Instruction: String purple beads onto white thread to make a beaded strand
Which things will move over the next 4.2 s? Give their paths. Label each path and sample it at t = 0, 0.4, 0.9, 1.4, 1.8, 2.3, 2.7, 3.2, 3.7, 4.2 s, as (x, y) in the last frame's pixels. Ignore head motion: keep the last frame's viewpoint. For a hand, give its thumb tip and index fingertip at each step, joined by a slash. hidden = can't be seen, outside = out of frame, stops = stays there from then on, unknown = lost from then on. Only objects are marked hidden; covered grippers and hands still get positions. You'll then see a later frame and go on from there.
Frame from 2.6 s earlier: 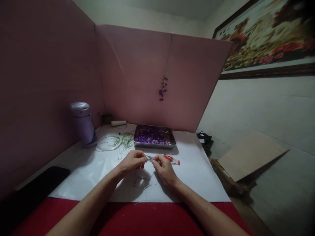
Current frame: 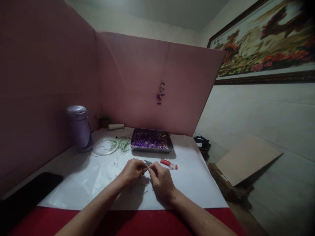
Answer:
left hand: (147, 169)/(148, 173) (147, 169)/(146, 175) (145, 166)/(146, 171) (147, 167)/(150, 168) (147, 168)/(148, 172) (147, 167)/(147, 172) (143, 170)/(144, 175) (141, 172)/(143, 177) (150, 174)/(146, 177) (147, 159)/(146, 162)

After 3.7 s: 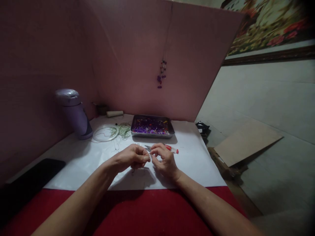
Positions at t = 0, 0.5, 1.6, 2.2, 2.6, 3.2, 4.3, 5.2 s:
thin white thread: (150, 158) (147, 149) (145, 149) (151, 151) (150, 153) (149, 153) (151, 154) (144, 152)
left hand: (150, 159)/(146, 162) (146, 145)/(146, 147) (143, 147)/(144, 148) (149, 150)/(150, 153) (149, 150)/(151, 153) (151, 150)/(152, 153) (153, 153)/(150, 158) (147, 142)/(147, 146)
right hand: (153, 155)/(150, 155) (152, 157)/(148, 153) (155, 154)/(148, 153) (152, 149)/(152, 154) (151, 152)/(150, 156) (151, 156)/(150, 158) (154, 150)/(152, 151) (145, 160)/(144, 162)

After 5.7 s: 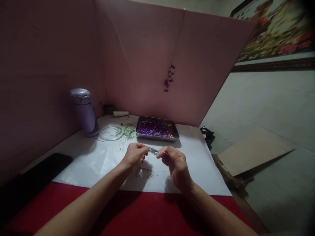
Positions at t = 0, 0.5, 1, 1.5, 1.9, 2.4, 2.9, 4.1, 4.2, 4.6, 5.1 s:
thin white thread: (152, 153) (150, 155) (148, 155) (154, 156) (155, 159) (156, 161) (155, 152) (152, 153) (151, 154) (149, 162) (157, 156)
left hand: (150, 149)/(148, 153) (148, 151)/(147, 154) (147, 148)/(145, 152) (154, 152)/(153, 157) (153, 155)/(153, 160) (153, 158)/(155, 164) (154, 154)/(153, 158) (155, 145)/(152, 151) (154, 145)/(152, 150) (154, 145)/(151, 151) (159, 156)/(155, 160)
right hand: (168, 148)/(161, 157) (158, 153)/(155, 159) (157, 152)/(153, 159) (155, 154)/(158, 152) (153, 155)/(153, 155) (155, 153)/(155, 157) (165, 146)/(161, 148) (150, 158)/(152, 160) (149, 159)/(153, 163) (148, 171)/(151, 175) (159, 150)/(160, 156)

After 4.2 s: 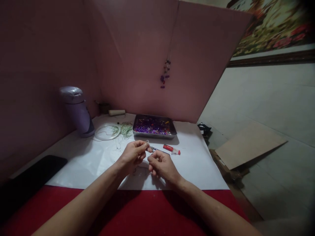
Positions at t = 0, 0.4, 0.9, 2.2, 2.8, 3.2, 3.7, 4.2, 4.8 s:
thin white thread: (148, 152) (146, 160) (154, 154) (153, 153) (154, 152) (156, 152) (154, 152) (155, 153) (156, 155)
left hand: (151, 143)/(149, 149) (150, 143)/(148, 149) (156, 153)/(152, 158) (155, 151)/(154, 155) (155, 147)/(151, 154) (157, 149)/(153, 156) (154, 146)/(153, 155) (156, 150)/(153, 158) (156, 154)/(153, 158)
right hand: (146, 157)/(150, 161) (146, 169)/(149, 173) (156, 147)/(158, 154) (152, 150)/(155, 153) (156, 149)/(155, 153) (156, 149)/(156, 145) (157, 149)/(158, 152) stops

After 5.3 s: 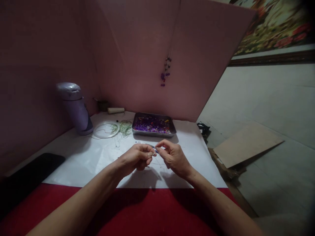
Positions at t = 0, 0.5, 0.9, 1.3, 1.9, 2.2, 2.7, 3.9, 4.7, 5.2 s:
left hand: (156, 153)/(156, 155) (158, 155)/(158, 152) (157, 154)/(154, 159) (157, 150)/(154, 156) (158, 148)/(154, 154) (158, 149)/(154, 155) (150, 147)/(145, 150) (153, 148)/(149, 152) (154, 150)/(151, 154) (156, 150)/(155, 155)
right hand: (157, 148)/(157, 151) (158, 149)/(155, 151) (158, 149)/(155, 151) (158, 148)/(156, 151) (157, 148)/(155, 151) (156, 148)/(155, 150) (165, 145)/(163, 147) (159, 155)/(156, 158) (157, 152)/(154, 156) (155, 149)/(157, 152)

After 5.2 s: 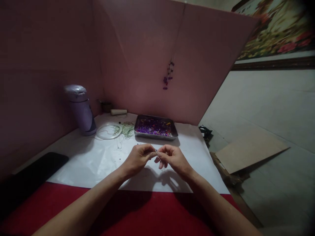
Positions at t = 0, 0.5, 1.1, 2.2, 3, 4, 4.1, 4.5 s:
left hand: (157, 153)/(156, 157) (157, 153)/(158, 153) (158, 156)/(160, 155) (156, 148)/(155, 151) (156, 150)/(157, 150) stops

